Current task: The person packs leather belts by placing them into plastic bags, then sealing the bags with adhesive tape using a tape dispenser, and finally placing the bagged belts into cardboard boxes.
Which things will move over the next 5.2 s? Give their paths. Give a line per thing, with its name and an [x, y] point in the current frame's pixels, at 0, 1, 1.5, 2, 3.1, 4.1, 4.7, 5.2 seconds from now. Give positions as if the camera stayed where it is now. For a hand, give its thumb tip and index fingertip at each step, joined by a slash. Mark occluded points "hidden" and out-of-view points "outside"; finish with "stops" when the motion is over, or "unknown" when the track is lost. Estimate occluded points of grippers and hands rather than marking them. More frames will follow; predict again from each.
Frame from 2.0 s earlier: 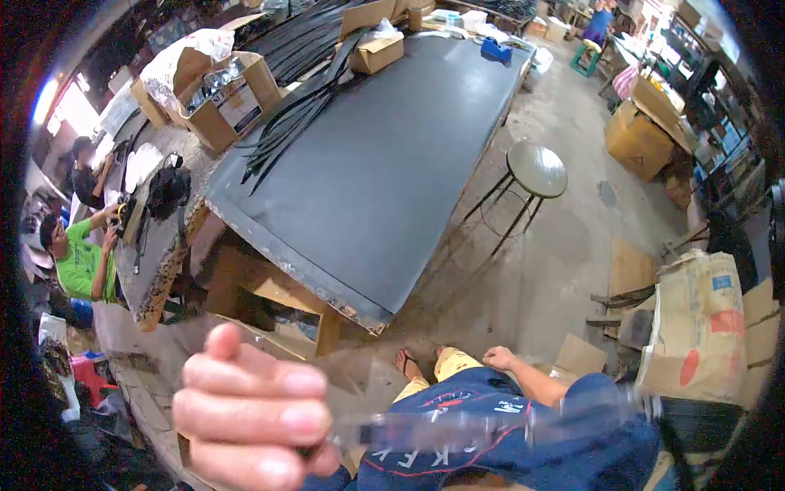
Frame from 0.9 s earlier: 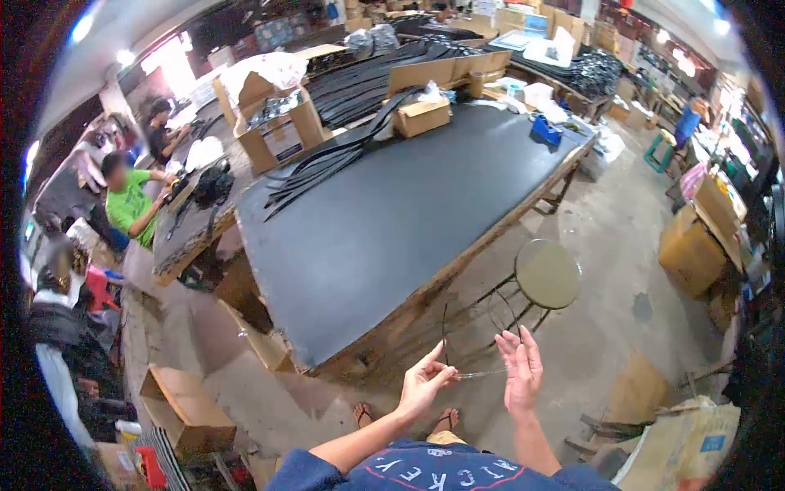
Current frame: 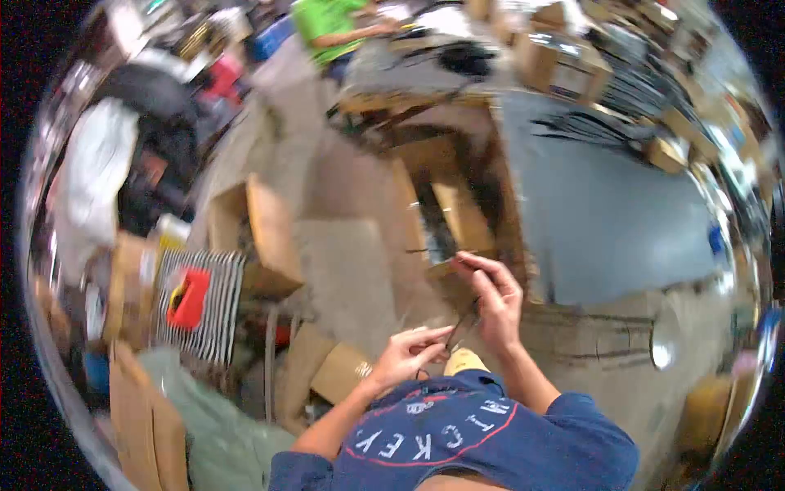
thin-framed eyeglasses: [461, 327] hidden hidden [232, 49] [245, 28] [271, 6] outside outside
left hand: [441, 347]/[450, 327] [232, 124]/[243, 125] [212, 80]/[220, 77] [216, 63]/[219, 62] [251, 38]/[251, 40] [277, 20]/[278, 19] [286, 19]/[288, 19] [287, 10]/[288, 11]
right hand: [475, 274]/[467, 257] [249, 60]/[244, 70] [216, 52]/[214, 58] [222, 41]/[216, 47] [244, 28]/[243, 28] [273, 6]/[271, 6] outside outside

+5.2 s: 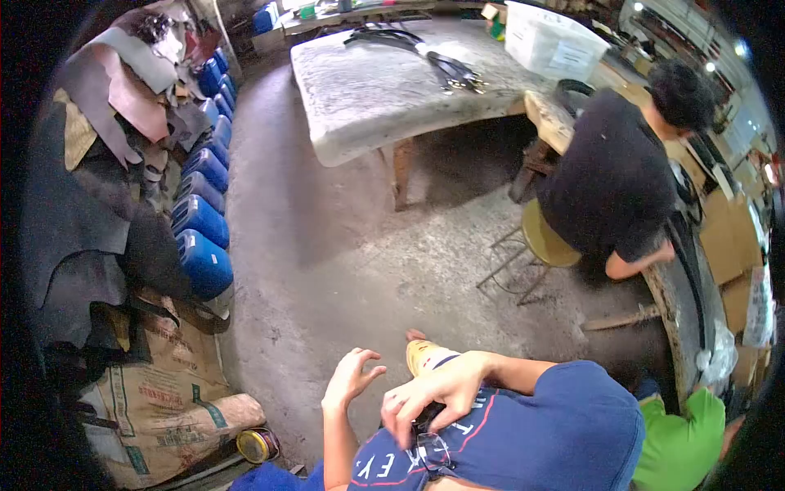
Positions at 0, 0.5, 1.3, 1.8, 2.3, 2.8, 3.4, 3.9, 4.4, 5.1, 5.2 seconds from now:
thin-framed eyeglasses: [427, 442] [428, 93] stops
left hand: [385, 371]/[376, 358] [291, 375]/[292, 378] [204, 248]/[206, 251] [219, 182]/[219, 186] [222, 149]/[222, 153] [232, 122]/[230, 125] [273, 70]/[272, 72] [303, 63]/[303, 65] [326, 49]/[327, 51] [365, 38]/[365, 40] [367, 39]/[366, 41]
right hand: [439, 436]/[408, 448] [242, 212]/[225, 206] [249, 168]/[254, 165] [258, 135]/[265, 135] [247, 101]/[251, 102] [269, 60]/[272, 58] [332, 44]/[332, 44] [328, 45]/[330, 43] [346, 28]/[347, 25] [418, 22]/[417, 21] [422, 24]/[422, 23]

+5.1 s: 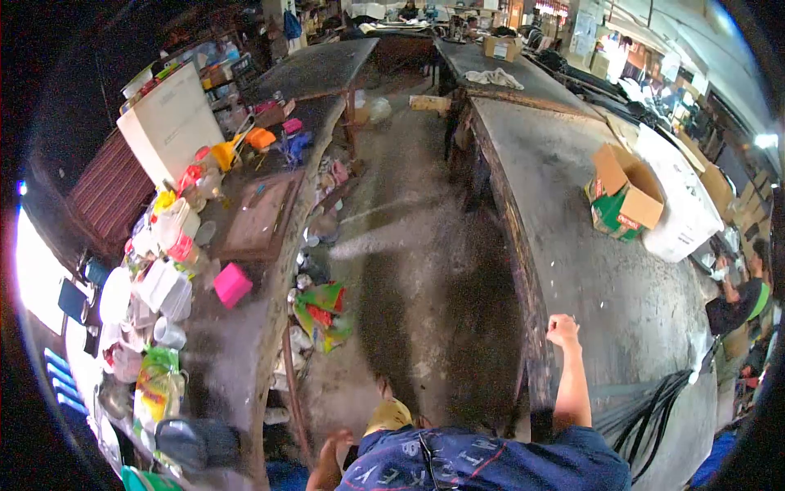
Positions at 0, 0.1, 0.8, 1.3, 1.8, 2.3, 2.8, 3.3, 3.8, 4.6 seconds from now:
left hand: [352, 429]/[354, 429] [352, 424]/[354, 426] [363, 241]/[363, 244] [352, 223]/[352, 228] [365, 190]/[364, 193] [393, 124]/[393, 126] [453, 74]/[454, 73] [481, 83]/[481, 83] stops
right hand: [550, 333]/[550, 332] [557, 326]/[556, 324] [563, 305]/[573, 309] [511, 168]/[514, 170] [504, 152]/[507, 155] [505, 156]/[507, 158] [507, 119]/[517, 114] [505, 111]/[513, 111] stops

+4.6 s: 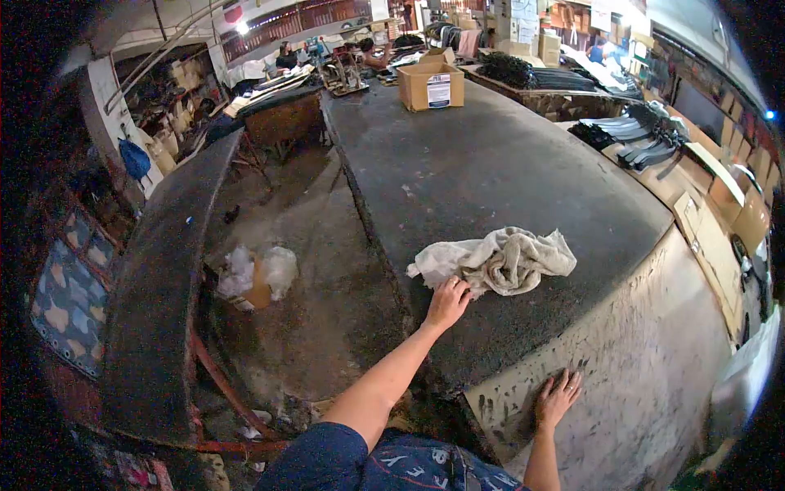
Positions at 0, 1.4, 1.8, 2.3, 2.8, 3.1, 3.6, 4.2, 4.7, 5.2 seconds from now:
left hand: [470, 294]/[466, 288] [278, 425]/[280, 420] [264, 404]/[265, 402] [275, 359]/[277, 361] [277, 287]/[278, 289] [262, 276]/[262, 277] [273, 220]/[273, 222] [270, 197]/[271, 201] [270, 191]/[269, 194] [268, 162]/[268, 164]
right hand: [552, 382]/[568, 371] [348, 381]/[351, 378] [343, 390]/[351, 389] [361, 361]/[370, 363] [379, 289]/[387, 290] [337, 252]/[343, 257] [333, 227]/[339, 234] [325, 171]/[327, 181] [315, 156]/[320, 160] [310, 153]/[313, 158]

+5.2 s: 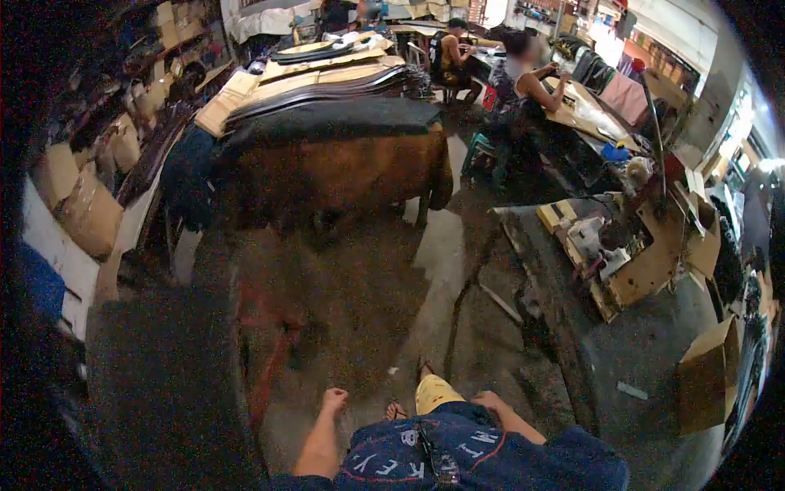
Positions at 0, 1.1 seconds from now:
left hand: [349, 395]/[348, 396] [379, 263]/[376, 266]
right hand: [469, 400]/[471, 400] [448, 199]/[448, 196]

